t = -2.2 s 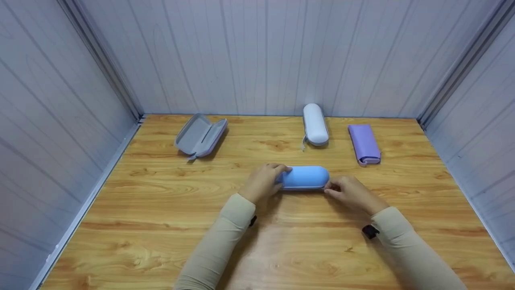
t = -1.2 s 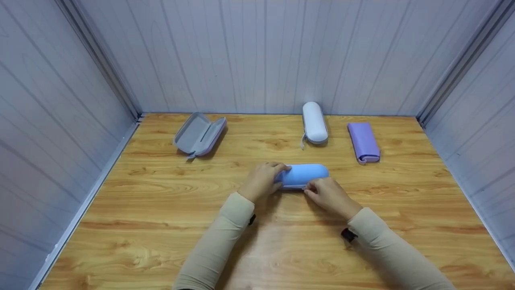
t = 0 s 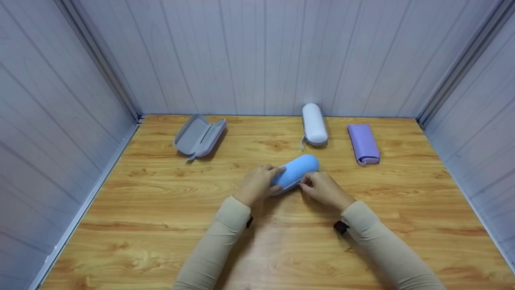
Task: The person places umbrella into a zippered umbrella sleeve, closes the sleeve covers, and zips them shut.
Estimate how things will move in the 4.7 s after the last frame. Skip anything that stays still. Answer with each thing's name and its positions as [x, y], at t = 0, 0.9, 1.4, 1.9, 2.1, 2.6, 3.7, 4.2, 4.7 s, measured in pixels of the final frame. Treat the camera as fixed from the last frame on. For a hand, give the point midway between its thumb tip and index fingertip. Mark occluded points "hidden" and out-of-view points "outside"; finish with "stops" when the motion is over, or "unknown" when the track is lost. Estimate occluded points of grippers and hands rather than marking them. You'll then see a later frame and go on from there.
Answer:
left hand: [282, 176] [286, 179] [286, 175] [289, 164] stops
right hand: [298, 185] [298, 175] [299, 172] [299, 172] [299, 172] [299, 172] [302, 182] [304, 189] [305, 194]

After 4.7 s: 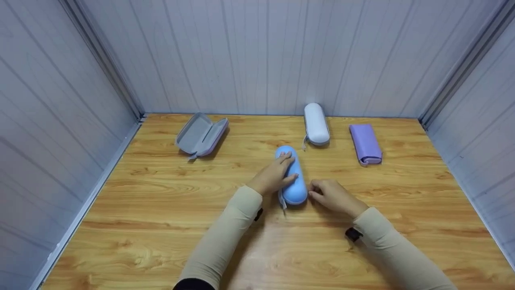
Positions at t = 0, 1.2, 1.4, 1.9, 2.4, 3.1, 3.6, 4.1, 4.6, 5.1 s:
left hand: [294, 164] [295, 166] [293, 166] [285, 171] [282, 173] stops
right hand: [307, 193] [310, 198] [314, 195] [317, 187] [317, 179] [318, 176] [320, 178] [324, 185] [324, 191] [317, 196]

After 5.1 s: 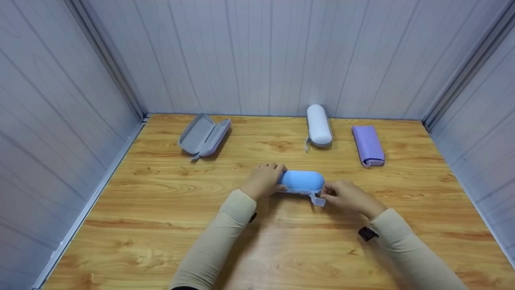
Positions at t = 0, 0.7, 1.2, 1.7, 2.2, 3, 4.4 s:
light blue zippered umbrella case: [299, 182] [299, 182] [299, 182] [299, 182] [299, 181] [297, 183] [292, 171]
right hand: [319, 197] [315, 197] [319, 197] [315, 184] [303, 182] [303, 188] [290, 182]

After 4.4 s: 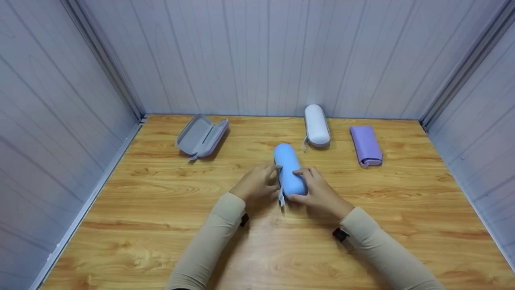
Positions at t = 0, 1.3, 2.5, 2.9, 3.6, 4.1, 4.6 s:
light blue zippered umbrella case: [290, 172] [289, 170] [287, 147] [287, 139] [285, 129] [284, 124] [284, 124]
left hand: [278, 175] [291, 183] [288, 163] [286, 153] [288, 144] stops
right hand: [288, 182] [298, 182] [309, 184] [311, 184] [313, 184] stops

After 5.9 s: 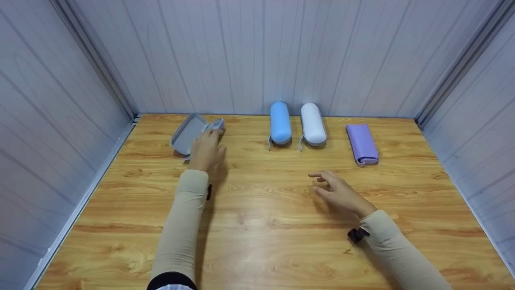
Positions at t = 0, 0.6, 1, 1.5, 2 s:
lilac umbrella case with gray lining: [197, 135] [198, 136] [201, 139] [215, 150] [219, 155]
left hand: [220, 137] [201, 151] [207, 156] [225, 169] [230, 169]
right hand: [308, 180] [298, 179] [291, 179] stops

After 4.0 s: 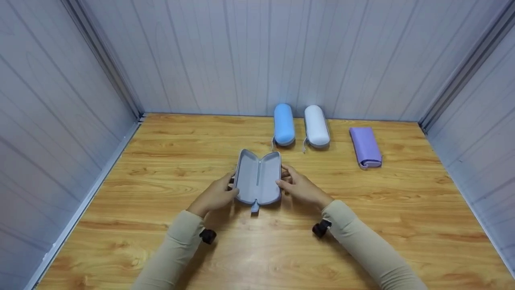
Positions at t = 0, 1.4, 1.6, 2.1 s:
lilac umbrella case with gray lining: [258, 178] [286, 184] stops
left hand: [236, 176] [263, 180] stops
right hand: [275, 170] [306, 177] [307, 176] [319, 171]

